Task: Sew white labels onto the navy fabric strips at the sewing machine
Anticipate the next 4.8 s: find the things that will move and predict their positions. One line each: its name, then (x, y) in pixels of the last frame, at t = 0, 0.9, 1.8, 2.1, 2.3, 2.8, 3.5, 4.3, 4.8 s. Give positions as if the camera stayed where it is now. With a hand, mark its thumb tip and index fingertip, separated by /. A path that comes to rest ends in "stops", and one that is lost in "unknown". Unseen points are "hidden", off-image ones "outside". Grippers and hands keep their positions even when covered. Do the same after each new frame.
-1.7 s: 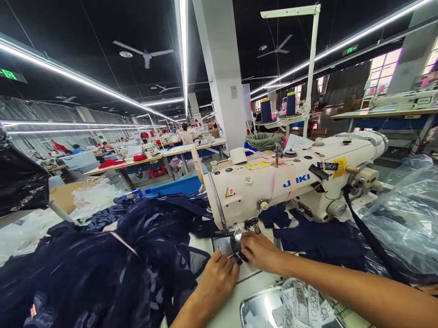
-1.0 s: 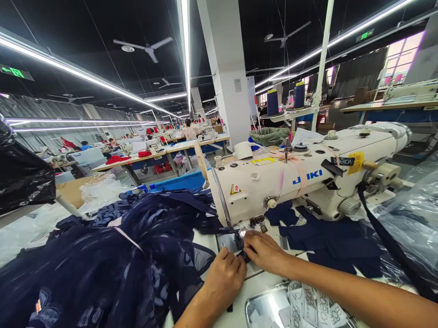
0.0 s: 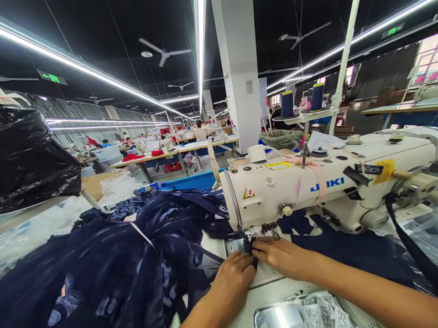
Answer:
navy garment with strap: (250, 251) (248, 247) (247, 251) (240, 244) (244, 240) (245, 242) (244, 243) (239, 244) (240, 242)
left hand: (246, 276)/(254, 282) (246, 264)/(258, 267) (234, 259)/(243, 260) (225, 250)/(237, 245) (244, 252)/(249, 252) (246, 252)/(249, 258) (238, 268)/(249, 255) (235, 254)/(236, 246) (237, 247)/(240, 243)
right hand: (266, 257)/(257, 258) (266, 246)/(251, 246) (262, 251)/(253, 247) (260, 261)/(252, 256) (260, 255)/(249, 254) (262, 254)/(252, 257) (262, 255)/(253, 255) (257, 250)/(250, 238) (272, 256)/(265, 256)

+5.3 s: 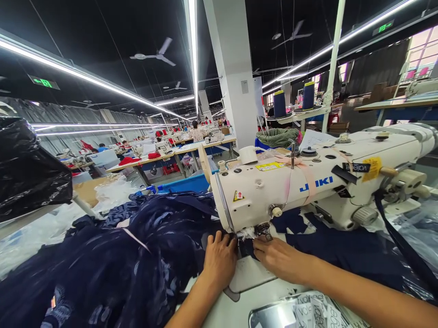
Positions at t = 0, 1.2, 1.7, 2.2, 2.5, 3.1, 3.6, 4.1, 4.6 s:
navy garment with strap: (237, 245) hidden (228, 243) (228, 240) (233, 242) (234, 244) (234, 245) (233, 244) (217, 230)
left hand: (233, 249)/(236, 246) (243, 263)/(242, 267) unknown

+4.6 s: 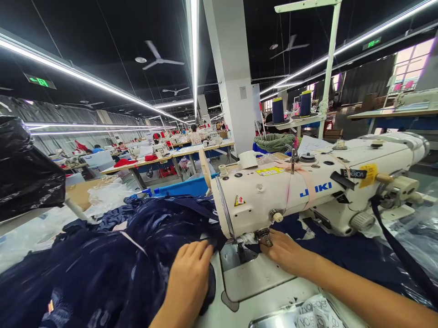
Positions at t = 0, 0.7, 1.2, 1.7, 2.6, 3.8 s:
navy garment with strap: (207, 278) (250, 299) (248, 277) (243, 282) (238, 280) (223, 253)
white printed label: hidden hidden (312, 314) (305, 294) (245, 283) hidden
left hand: (199, 262)/(214, 249) (233, 306)/(249, 312) (257, 272)/(247, 292) (256, 279)/(248, 285) (250, 283)/(244, 288) (233, 265)/(238, 268)
right hand: (266, 247)/(265, 253) (266, 254)/(265, 248) (324, 313)/(322, 316) (326, 311)/(323, 320) (251, 270)/(250, 269) (286, 232)/(275, 231)

